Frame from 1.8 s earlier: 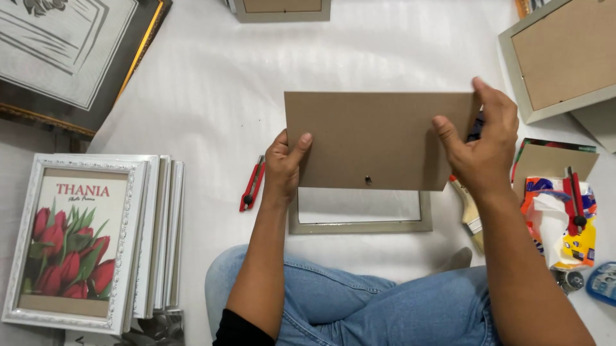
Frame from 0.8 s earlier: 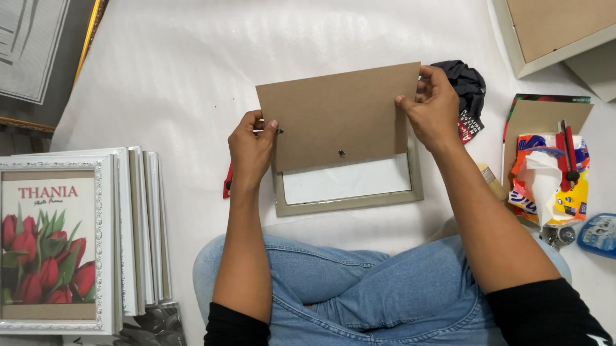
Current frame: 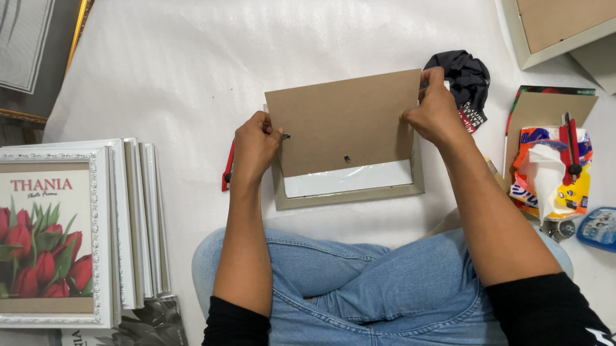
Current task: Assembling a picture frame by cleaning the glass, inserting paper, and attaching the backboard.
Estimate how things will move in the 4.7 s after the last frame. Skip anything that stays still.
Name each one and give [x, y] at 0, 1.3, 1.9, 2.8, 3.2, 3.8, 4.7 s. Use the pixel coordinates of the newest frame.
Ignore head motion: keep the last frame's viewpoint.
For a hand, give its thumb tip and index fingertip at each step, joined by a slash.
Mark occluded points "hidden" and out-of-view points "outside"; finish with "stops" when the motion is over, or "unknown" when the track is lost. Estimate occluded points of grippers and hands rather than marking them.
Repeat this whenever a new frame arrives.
brown backboard with metal hangers: [346, 126] [345, 145] [345, 146] [344, 147] [343, 147] [341, 151] [343, 153]
left hand: [279, 133]/[275, 127] [285, 149]/[275, 140] [281, 150]/[275, 141] [279, 150]/[274, 142] [281, 152]/[274, 144] [277, 153]/[269, 144] [277, 149]/[277, 154]
right hand: [411, 118]/[421, 83] [406, 141]/[415, 112] [400, 142]/[413, 113] [399, 140]/[411, 113] [399, 141]/[410, 114] [395, 143]/[409, 114] [396, 139]/[408, 104]

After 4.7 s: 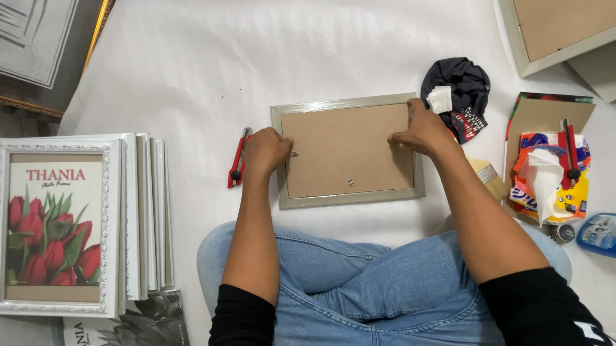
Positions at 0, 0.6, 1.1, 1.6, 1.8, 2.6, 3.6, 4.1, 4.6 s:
brown backboard with metal hangers: [347, 151] [348, 150] [348, 153] [350, 150] [349, 148] [437, 77] [474, 125] [475, 123] [465, 123]
left hand: [283, 145]/[283, 151] [297, 125]/[279, 145] [294, 145]/[276, 155] [298, 145]/[277, 157] [300, 145]/[278, 160] [343, 142]/[328, 125] [380, 216]/[376, 178] [389, 216]/[381, 177] [390, 217]/[378, 178]
right hand: [399, 138]/[411, 104] [393, 109]/[414, 105] [390, 124]/[409, 108] [388, 124]/[413, 112] [391, 123]/[411, 116] [512, 56]/[532, 18] [545, 100]/[567, 63] [544, 98]/[567, 64] [509, 119]/[544, 87]

